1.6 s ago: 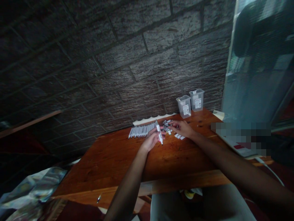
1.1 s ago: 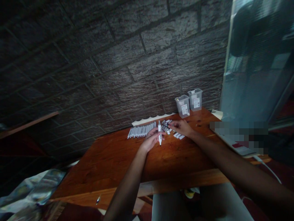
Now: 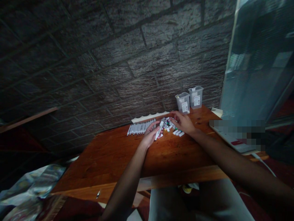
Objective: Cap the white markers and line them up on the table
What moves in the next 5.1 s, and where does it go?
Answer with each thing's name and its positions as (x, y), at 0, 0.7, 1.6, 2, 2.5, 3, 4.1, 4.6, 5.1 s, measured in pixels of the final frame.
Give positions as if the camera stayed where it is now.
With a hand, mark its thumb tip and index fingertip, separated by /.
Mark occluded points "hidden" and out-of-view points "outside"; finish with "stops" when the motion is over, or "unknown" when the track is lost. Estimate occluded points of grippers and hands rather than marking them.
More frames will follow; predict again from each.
white marker: (159, 130) (164, 125) (165, 129) (162, 134) (164, 139) (161, 139) (164, 134) (165, 134) (168, 132)
left hand: (160, 128)/(160, 123) (151, 123)/(151, 128) (158, 128)/(157, 133) stops
right hand: (171, 121)/(169, 115) (166, 127)/(165, 124) (166, 134)/(163, 134) (163, 142)/(161, 140) (164, 151)/(161, 145) (163, 152)/(162, 147) (159, 147)/(165, 143) (160, 148)/(169, 143) (161, 145)/(168, 138)

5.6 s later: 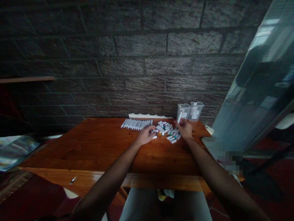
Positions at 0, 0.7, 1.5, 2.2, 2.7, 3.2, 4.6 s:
white marker: (179, 118) (178, 119) (177, 119) (177, 118) (176, 119) (174, 124) (182, 125)
left hand: (154, 133)/(156, 129) (157, 134)/(157, 132) (155, 137)/(156, 134) (157, 138)/(158, 133) (158, 133)/(156, 129) stops
right hand: (174, 121)/(177, 122) (174, 122)/(176, 123) (173, 122)/(175, 122) (173, 122)/(174, 122) (173, 122)/(180, 115) (168, 125)/(166, 125) (174, 121)/(174, 118)

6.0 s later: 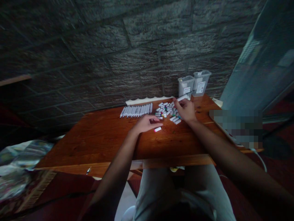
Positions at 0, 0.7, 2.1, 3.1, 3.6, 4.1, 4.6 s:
white marker: (183, 98) (182, 98) (169, 110) (180, 101) stops
white cap with pink end: (158, 129) (159, 122) (157, 114) (156, 113) (156, 113) (154, 110) (149, 99)
left hand: (162, 125)/(160, 123) (160, 125)/(159, 124) (158, 118)/(157, 115) (158, 117)/(156, 114) (159, 118)/(157, 115) (157, 115)/(156, 112) (155, 109)/(148, 104)
right hand: (174, 99)/(175, 106) (173, 99)/(174, 104) (162, 113)/(160, 111) (174, 101)/(173, 98) (175, 100)/(174, 97) (174, 100)/(175, 107) (174, 100)/(176, 110)

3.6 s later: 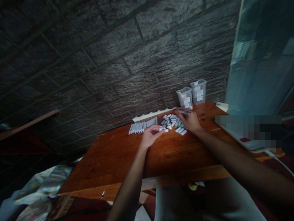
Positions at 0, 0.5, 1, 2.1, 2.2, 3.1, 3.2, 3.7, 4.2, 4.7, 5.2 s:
white marker: (184, 111) (183, 110) (184, 112) (184, 111) (184, 112) (185, 110) (186, 110) (188, 109) (178, 120) (178, 121) (168, 126)
white cap with pink end: (161, 128) (158, 126) (149, 122) (124, 127) (123, 126) (151, 120) (153, 127) (162, 134) stops
left hand: (165, 132)/(162, 129) (162, 130)/(161, 127) (157, 128)/(151, 123) (154, 132)/(146, 127) (153, 132)/(146, 127) (157, 121)/(155, 120) (158, 126)/(156, 125) (161, 130)/(160, 126) (162, 130)/(161, 128) (162, 129)/(161, 129) (162, 129)/(165, 129)
right hand: (177, 112)/(176, 110) (176, 112)/(178, 119) (176, 113)/(181, 121) (177, 113)/(178, 120) (177, 113)/(178, 120) (178, 111)/(179, 115) (179, 110)/(180, 115) (180, 109)/(182, 115) (174, 124)/(173, 117) (175, 126)/(174, 118) (164, 132)/(161, 123)

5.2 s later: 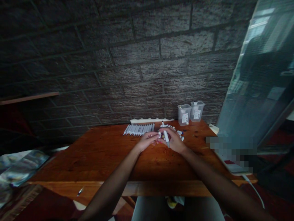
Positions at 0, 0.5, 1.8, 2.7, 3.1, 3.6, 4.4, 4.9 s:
white marker: (165, 134) (174, 123) (170, 129) (151, 124) (148, 126) (149, 127) (151, 128) (152, 129)
white marker cap: (159, 134) (159, 134) (161, 135) (154, 131) (154, 131) (153, 132) stops
left hand: (159, 136)/(161, 137) (161, 138)/(159, 135) (162, 139)/(161, 135) (157, 132)/(155, 132) (156, 133)/(154, 129) (156, 133)/(154, 135) stops
right hand: (161, 139)/(160, 130) (170, 127)/(169, 130) (165, 134)/(164, 133) (178, 129)/(178, 127) (180, 128)/(179, 127) (181, 129)/(180, 128) (180, 129)/(178, 129) (179, 130)/(177, 130)

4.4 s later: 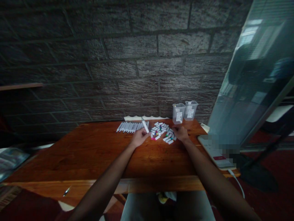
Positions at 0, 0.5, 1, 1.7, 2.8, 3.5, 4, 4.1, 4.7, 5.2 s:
white marker: (145, 126) (146, 127) (146, 127) (147, 128) (148, 128) (146, 127) (149, 126) (150, 126) (153, 129) (153, 129)
white marker cap: hidden hidden hidden hidden hidden (163, 125) (162, 123) (163, 123) (162, 120) (163, 119)

